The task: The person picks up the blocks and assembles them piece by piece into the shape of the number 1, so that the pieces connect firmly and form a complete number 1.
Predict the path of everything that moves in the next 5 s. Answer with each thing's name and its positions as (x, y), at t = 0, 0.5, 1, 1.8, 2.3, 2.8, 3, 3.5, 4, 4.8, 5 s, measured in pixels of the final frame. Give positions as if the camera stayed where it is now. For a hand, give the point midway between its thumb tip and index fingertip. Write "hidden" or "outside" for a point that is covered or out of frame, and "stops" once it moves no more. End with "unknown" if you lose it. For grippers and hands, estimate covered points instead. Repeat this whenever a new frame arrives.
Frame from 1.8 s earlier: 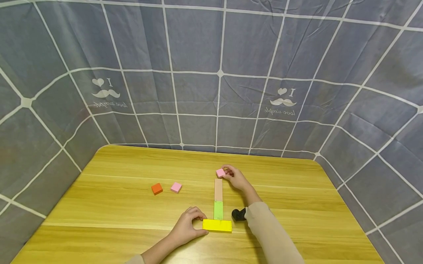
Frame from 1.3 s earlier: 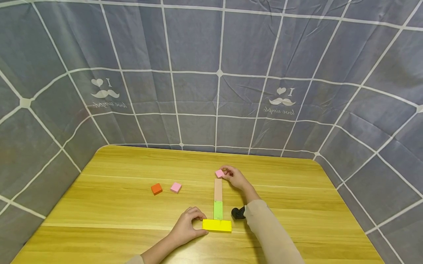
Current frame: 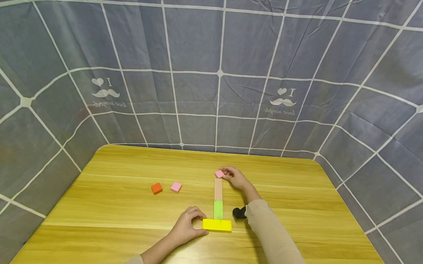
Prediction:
orange square block: (157, 188) (157, 188) (157, 188) (157, 188) (157, 188) (157, 188) (157, 188) (157, 188) (157, 189) (162, 185) (168, 183)
left hand: (206, 228) (204, 219) (192, 203) (160, 188) (155, 189) (153, 189) (152, 190) (152, 190) (152, 190) (158, 187) (165, 185)

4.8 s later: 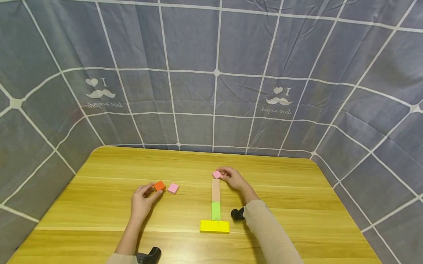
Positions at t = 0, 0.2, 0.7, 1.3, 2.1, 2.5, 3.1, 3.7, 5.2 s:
orange square block: (159, 186) (165, 183) (183, 179) (192, 176) (203, 170) (206, 170) (207, 173) stops
left hand: (155, 188) (162, 186) (179, 181) (189, 177) (201, 172) (204, 172) (204, 174) stops

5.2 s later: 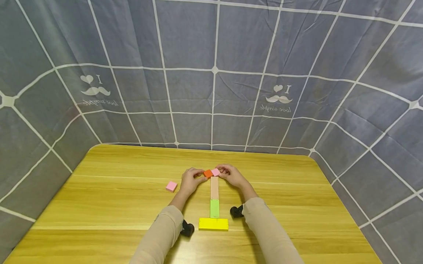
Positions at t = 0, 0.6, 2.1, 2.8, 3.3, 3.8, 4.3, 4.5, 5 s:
left hand: (204, 175) (204, 175) (202, 173) (197, 177) (185, 179) (174, 182) (167, 183) stops

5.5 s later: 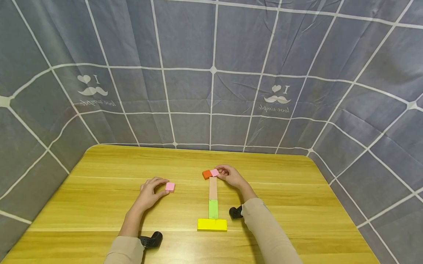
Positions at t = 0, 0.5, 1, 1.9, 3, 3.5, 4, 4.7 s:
pink square block: (170, 187) (170, 187) (171, 186) (182, 180) (193, 179) (196, 178) (199, 178) (199, 176)
left hand: (166, 187) (167, 188) (167, 187) (178, 182) (190, 181) (194, 180) (196, 180) (196, 178)

